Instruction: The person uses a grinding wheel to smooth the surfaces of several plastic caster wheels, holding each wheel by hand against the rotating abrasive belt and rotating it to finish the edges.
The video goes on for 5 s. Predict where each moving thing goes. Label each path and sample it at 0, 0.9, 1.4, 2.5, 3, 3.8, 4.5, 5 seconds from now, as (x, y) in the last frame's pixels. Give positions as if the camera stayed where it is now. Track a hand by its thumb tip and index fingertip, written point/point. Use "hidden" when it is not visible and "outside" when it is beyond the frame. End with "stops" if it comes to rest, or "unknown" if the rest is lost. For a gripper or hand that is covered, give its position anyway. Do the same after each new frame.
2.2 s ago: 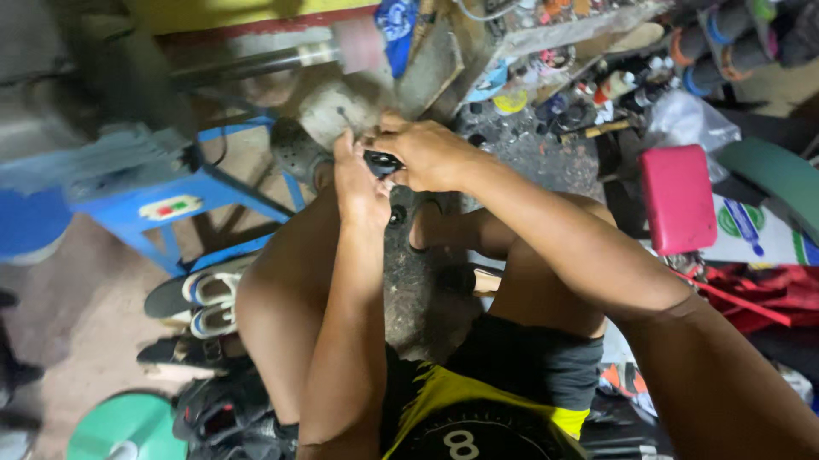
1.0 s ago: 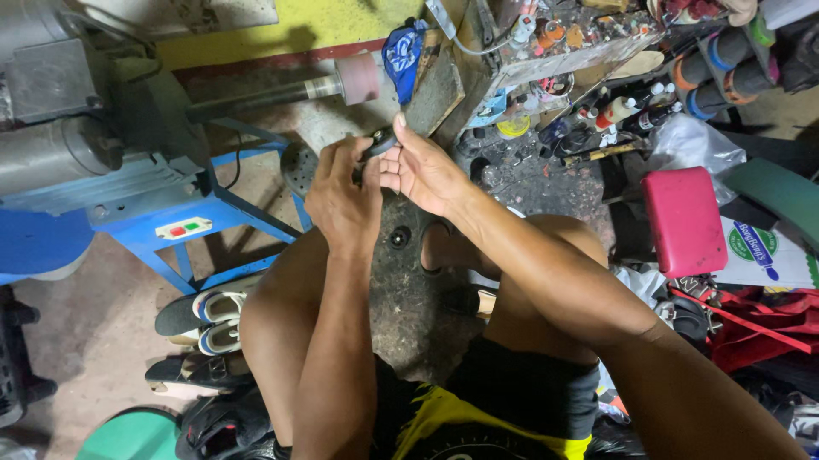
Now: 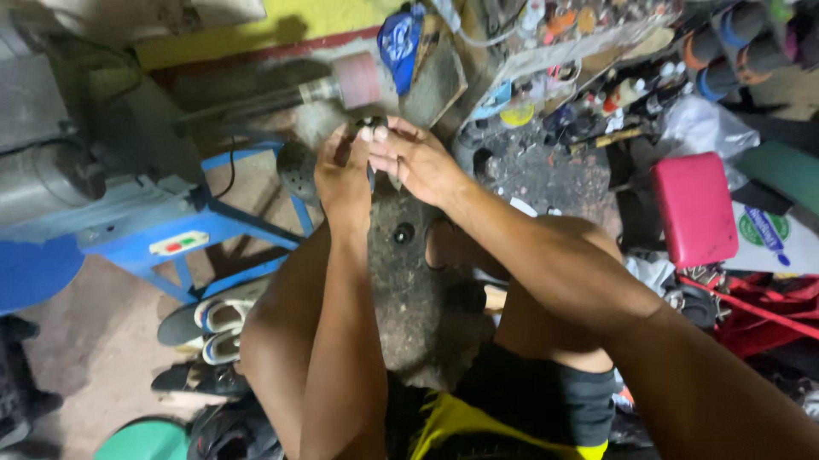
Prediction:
black plastic caster wheel: (372, 126) (359, 113) (358, 113) (357, 112) (357, 111) (358, 112) (361, 110) (381, 127)
black plastic caster wheel: hidden (369, 165) (367, 165) (367, 163) (370, 165) (370, 164) (373, 170) (383, 185)
left hand: (364, 138)/(361, 127) (353, 126)/(346, 119) (351, 126)/(344, 119) (350, 123)/(344, 118) (353, 123)/(344, 116) (352, 121)/(343, 111) (360, 126)/(351, 117) (385, 143)/(363, 117)
right hand: (383, 131)/(376, 123) (371, 120)/(368, 117) (370, 119)/(366, 117) (368, 117)/(363, 116) (369, 118)/(363, 113) (367, 115)/(365, 118) (376, 117)/(367, 112) (403, 109)/(378, 129)

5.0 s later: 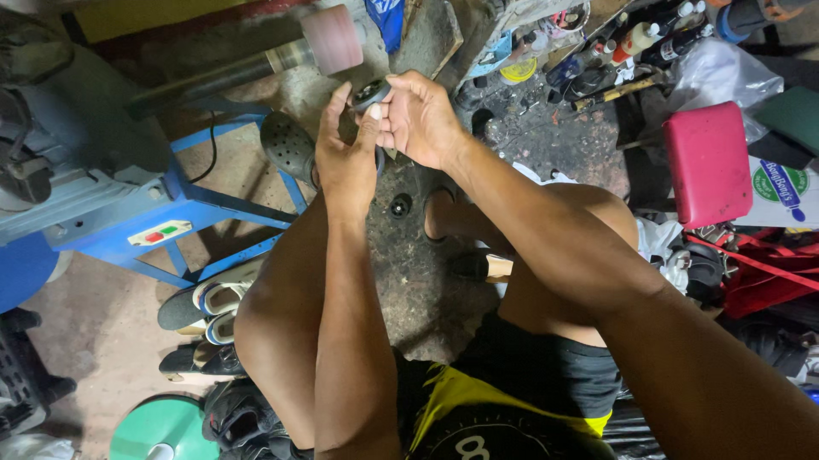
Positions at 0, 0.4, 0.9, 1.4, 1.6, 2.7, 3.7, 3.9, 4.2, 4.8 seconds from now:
black plastic caster wheel: (371, 95) (375, 98) (359, 103) (359, 91) (360, 89) (350, 69) stops
black plastic caster wheel: (376, 161) (374, 160) (372, 158) (369, 156) (372, 154) (368, 135) stops
left hand: (375, 114)/(350, 84) (386, 114)/(362, 89) (382, 114)/(338, 102) (369, 107)/(339, 85) (370, 104)/(338, 89) (359, 80)/(336, 67) (361, 82)/(340, 64) (357, 81)/(335, 64) (355, 82)/(332, 66) (358, 84)/(342, 68)
right hand: (395, 73)/(367, 98) (398, 75)/(366, 103) (382, 93)/(354, 90) (382, 81)/(359, 85) (384, 79)/(362, 89) (372, 69)/(357, 71) stops

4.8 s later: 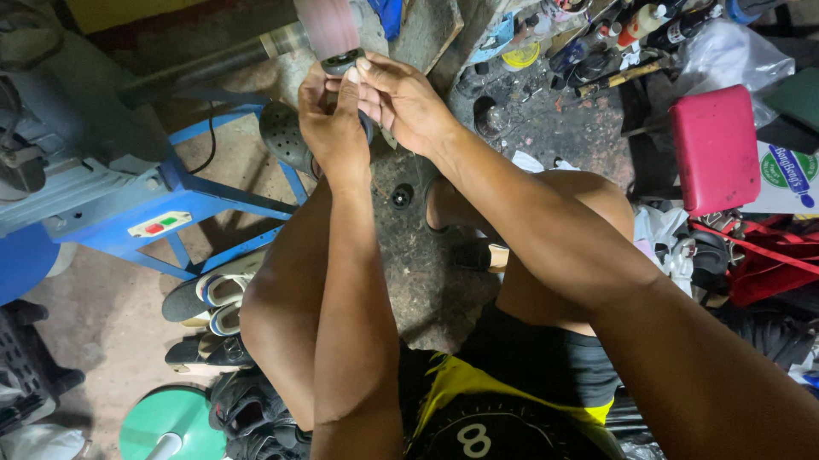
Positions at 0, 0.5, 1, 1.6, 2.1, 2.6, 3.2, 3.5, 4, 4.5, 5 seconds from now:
black plastic caster wheel: (343, 63) (348, 62) (376, 96) (389, 101) (394, 99) (395, 93) (385, 104) (412, 65) (402, 74) (383, 76) (374, 80)
black plastic caster wheel: (363, 129) (368, 133) (364, 156) hidden hidden (374, 165) (368, 168) (365, 169) (353, 132) (341, 127) (339, 128)
left hand: (352, 77)/(335, 62) (356, 79)/(341, 58) (346, 98)/(345, 73) (376, 113)/(368, 107) (342, 110)/(342, 109) (364, 104)/(367, 90) (371, 110)/(362, 104) (321, 95)/(347, 130) (408, 111)/(367, 70) (392, 96)/(352, 83) (386, 95)/(334, 103)
right hand: (365, 65)/(348, 66) (370, 69)/(351, 62) (399, 93)/(376, 82) (409, 87)/(381, 86) (413, 108)/(387, 77) (406, 131)/(388, 62) (401, 137)/(379, 71) (444, 82)/(402, 39) (448, 60)/(389, 61) (424, 62)/(383, 83) (410, 64)/(361, 80)

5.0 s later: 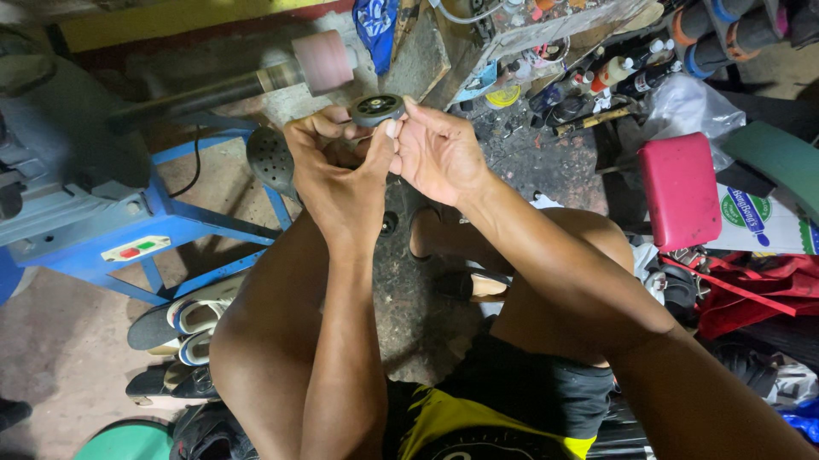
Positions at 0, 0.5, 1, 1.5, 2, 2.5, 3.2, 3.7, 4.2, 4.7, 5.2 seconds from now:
black plastic caster wheel: (377, 110) (358, 111) (344, 100) (341, 95) (339, 96) (338, 96) (370, 132) (366, 131) (376, 124) (366, 129) (352, 125)
black plastic caster wheel: (343, 153) (351, 160) (357, 165) (356, 161) (354, 161) (353, 166) (350, 185) (366, 186) (348, 183) (365, 193) (360, 187)
left hand: (390, 124)/(339, 130) (363, 125)/(325, 138) (345, 112)/(323, 134) (341, 106)/(322, 131) (339, 107)/(321, 129) (337, 112)/(318, 136) (352, 144)/(353, 131) (351, 141)/(352, 139) (318, 140)/(339, 152) (377, 137)/(356, 117) (365, 132)/(340, 109)
right hand: (412, 96)/(364, 109) (386, 110)/(380, 120) (364, 105)/(349, 107) (360, 101)/(347, 100) (358, 101)/(346, 101) (358, 103)/(343, 99) (386, 133)/(362, 129) (379, 143)/(358, 122) (398, 102)/(369, 137) (388, 109)/(355, 137) (375, 115)/(348, 112)

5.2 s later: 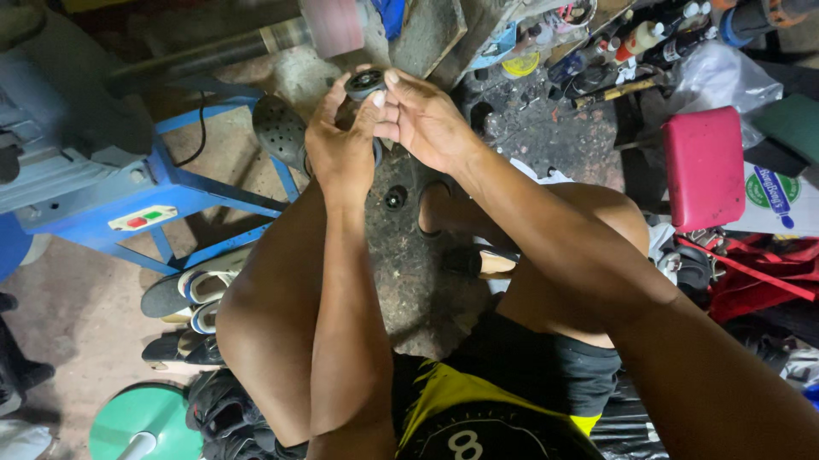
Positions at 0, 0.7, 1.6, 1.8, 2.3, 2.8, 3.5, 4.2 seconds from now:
black plastic caster wheel: (366, 84) (349, 60) (346, 51) (361, 66) (381, 74) (375, 72) (354, 58) (346, 50)
black plastic caster wheel: (374, 152) (369, 129) (370, 124) (379, 137) (388, 143) (384, 141) (376, 126) (370, 118)
left hand: (380, 92)/(354, 66) (361, 70)/(349, 56) (360, 68)/(347, 49) (374, 81)/(349, 59) (393, 90)/(366, 72) (384, 86)/(365, 60) (369, 69)/(351, 50) (359, 61)/(334, 43)
right hand: (391, 74)/(363, 70) (374, 61)/(358, 56) (376, 59)/(359, 52) (387, 72)/(366, 63) (400, 77)/(379, 60) (400, 71)/(375, 61) (383, 57)/(366, 52) (378, 44)/(363, 52)

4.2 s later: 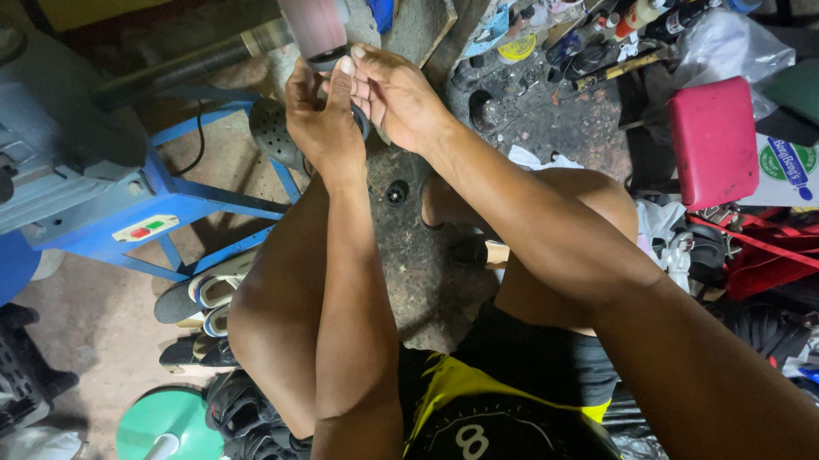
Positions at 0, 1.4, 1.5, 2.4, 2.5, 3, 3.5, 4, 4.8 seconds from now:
black plastic caster wheel: (329, 57) (394, 103) (396, 98) (387, 94) (382, 92) (356, 78) (341, 68) (332, 63) (334, 63)
black plastic caster wheel: (358, 124) (352, 131) (362, 142) (365, 126) (361, 124) (338, 124) (330, 120) (326, 115) (325, 113)
left hand: (342, 68)/(317, 51) (323, 107)/(341, 111) (352, 103)/(356, 110) (404, 111)/(374, 83) (397, 108)/(365, 81) (364, 92)/(324, 88) (346, 83)/(324, 73) (336, 75)/(317, 62) (336, 74)/(319, 61)
right hand: (360, 49)/(346, 59) (409, 96)/(395, 92) (412, 92)/(398, 86) (411, 74)/(383, 88) (405, 75)/(377, 90) (380, 77)/(370, 80) (363, 74)/(351, 65) (353, 68)/(349, 61) (353, 67)/(348, 63)

